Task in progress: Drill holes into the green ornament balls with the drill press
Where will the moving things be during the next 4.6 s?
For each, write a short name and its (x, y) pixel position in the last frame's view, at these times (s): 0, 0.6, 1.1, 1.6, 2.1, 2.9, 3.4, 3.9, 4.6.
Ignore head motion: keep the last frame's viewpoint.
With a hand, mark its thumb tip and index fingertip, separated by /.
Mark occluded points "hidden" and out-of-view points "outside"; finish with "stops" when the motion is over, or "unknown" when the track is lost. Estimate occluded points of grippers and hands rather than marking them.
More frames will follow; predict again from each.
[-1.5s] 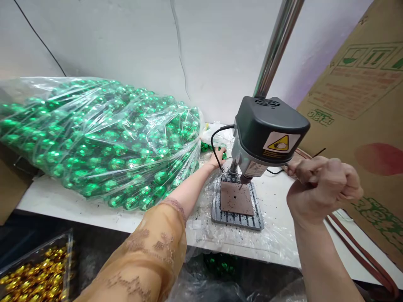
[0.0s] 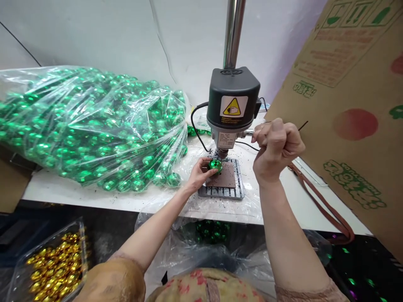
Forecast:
green ornament ball: (215, 166) (220, 168) (223, 169) (221, 170) (222, 170) (222, 169) (222, 169) (219, 173) hidden
left hand: (219, 169)/(212, 161) (223, 174)/(220, 161) (227, 174)/(219, 163) (225, 176)/(219, 165) (226, 175)/(220, 165) (226, 176)/(220, 165) (226, 175)/(220, 164) (224, 177)/(216, 168) (176, 185)/(168, 184)
right hand: (276, 121)/(271, 146) (277, 124)/(271, 147) (278, 114)/(273, 143) (278, 89)/(276, 123) (274, 121)/(270, 148) (269, 137)/(270, 162) (262, 147)/(266, 166) (278, 101)/(276, 132) (277, 110)/(271, 137)

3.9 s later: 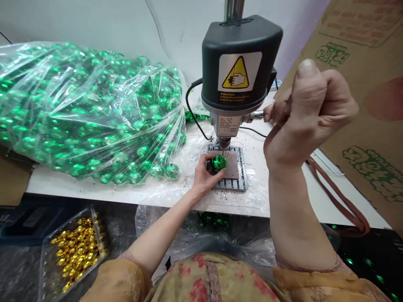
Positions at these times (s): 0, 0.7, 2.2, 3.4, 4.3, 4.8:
green ornament ball: (172, 171) (171, 172) (180, 153) (183, 156) (216, 158) (219, 158)
left hand: (225, 168)/(216, 158) (174, 177)/(164, 176) (176, 163)/(181, 160) (192, 162)/(184, 149) (219, 163)/(215, 150) (223, 165)/(217, 152)
right hand: (310, 60)/(299, 113) (306, 75)/(290, 120) (299, 93)/(287, 133) (299, 96)/(284, 134) (301, 96)/(289, 135) (305, 80)/(291, 128)

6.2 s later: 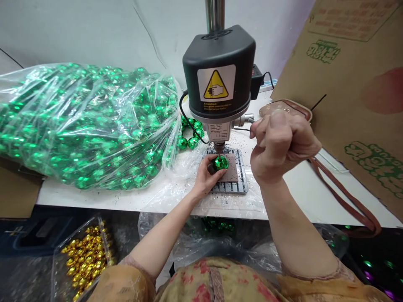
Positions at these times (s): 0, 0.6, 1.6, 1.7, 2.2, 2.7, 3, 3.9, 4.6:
drill press feed lever with red grip: (258, 128) (257, 131) (267, 121) (265, 122) stops
green ornament ball: (221, 163) (221, 163) (215, 178) (218, 204) hidden hidden hidden hidden hidden
green ornament ball: (193, 143) (193, 143) (193, 143) (193, 143) (193, 143) (189, 147) (211, 161) (218, 161) (221, 163)
left hand: (227, 169)/(218, 157) (227, 169)/(218, 158) (222, 183)/(212, 173) (226, 211)/(219, 195) (193, 155)/(198, 150) (192, 145)/(188, 139) (212, 163)/(203, 157) (222, 167)/(217, 153) (227, 170)/(219, 156)
right hand: (275, 115)/(270, 148) (267, 130)/(272, 159) (282, 78)/(280, 125) (280, 79)/(280, 126) (280, 82)/(281, 129) (278, 85)/(280, 129) (281, 84)/(278, 126) (282, 83)/(276, 128) (280, 80)/(278, 127)

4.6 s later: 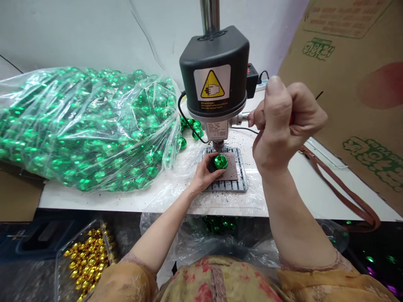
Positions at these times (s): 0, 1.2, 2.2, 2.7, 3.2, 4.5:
drill press feed lever with red grip: (259, 118) (253, 129) (259, 118) (258, 117) (259, 119) (260, 120)
green ornament ball: (220, 162) (221, 162) (229, 231) hidden hidden hidden
green ornament ball: (197, 133) (197, 133) (197, 133) (196, 133) (187, 143) (217, 158)
left hand: (227, 169)/(219, 155) (227, 169)/(219, 155) (233, 250)/(234, 222) (200, 135)/(200, 128) (185, 136)/(179, 136) (220, 164)/(214, 150)
right hand: (274, 78)/(275, 124) (260, 131)/(269, 157) (274, 81)/(273, 124) (276, 84)/(274, 127) (275, 87)/(270, 126) (276, 92)/(271, 131)

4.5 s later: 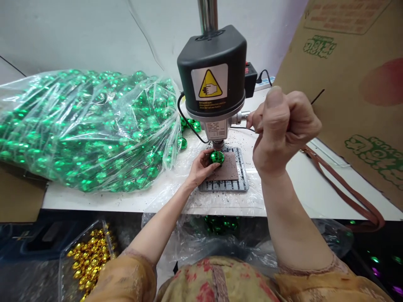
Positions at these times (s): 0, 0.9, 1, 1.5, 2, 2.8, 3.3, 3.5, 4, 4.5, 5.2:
drill press feed lever with red grip: (258, 119) (261, 107) (261, 106) (255, 124) (254, 127) (260, 111) (257, 112) (257, 113) (259, 115) (260, 114) (261, 107)
green ornament ball: (182, 144) (182, 144) (182, 144) (182, 144) (182, 144) (182, 144) (182, 144) (185, 143) (191, 142) (200, 157) (215, 160)
left hand: (220, 164)/(214, 150) (225, 169)/(218, 156) (225, 167)/(218, 156) (226, 168)/(218, 156) (226, 168)/(218, 156) (222, 168)/(214, 159) (217, 200)/(221, 190) (189, 147)/(194, 142) (187, 135)/(188, 133) (209, 161)/(200, 149) (219, 164)/(216, 152)
right hand: (274, 91)/(269, 130) (271, 45)/(276, 101) (269, 51)/(275, 102) (270, 105)/(268, 139) (264, 125)/(269, 153) (267, 62)/(271, 112) (275, 63)/(274, 112) (274, 64)/(273, 113) (275, 70)/(274, 116) (273, 71)/(274, 116) (265, 41)/(277, 97)

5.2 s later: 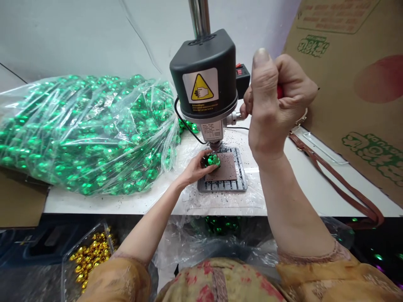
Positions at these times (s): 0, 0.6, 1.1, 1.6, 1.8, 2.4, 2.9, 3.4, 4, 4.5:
drill press feed lever with red grip: (252, 108) (252, 108) (250, 117) (247, 125) (247, 126) (247, 129) (249, 110) (248, 112) stops
left hand: (218, 165)/(215, 153) (223, 168)/(218, 154) (225, 168)/(217, 155) (226, 169)/(217, 155) (225, 169)/(217, 155) (225, 169)/(217, 155) (221, 169)/(212, 159) (225, 218)/(226, 203) (182, 137)/(183, 136) (185, 143)/(183, 134)
right hand: (252, 45)/(267, 98) (250, 46)/(263, 100) (260, 80)/(264, 124) (260, 118)/(262, 147) (258, 123)/(261, 150) (250, 137)/(260, 159) (258, 50)/(268, 102) (260, 57)/(266, 106) (261, 67)/(263, 114) (261, 70)/(264, 115)

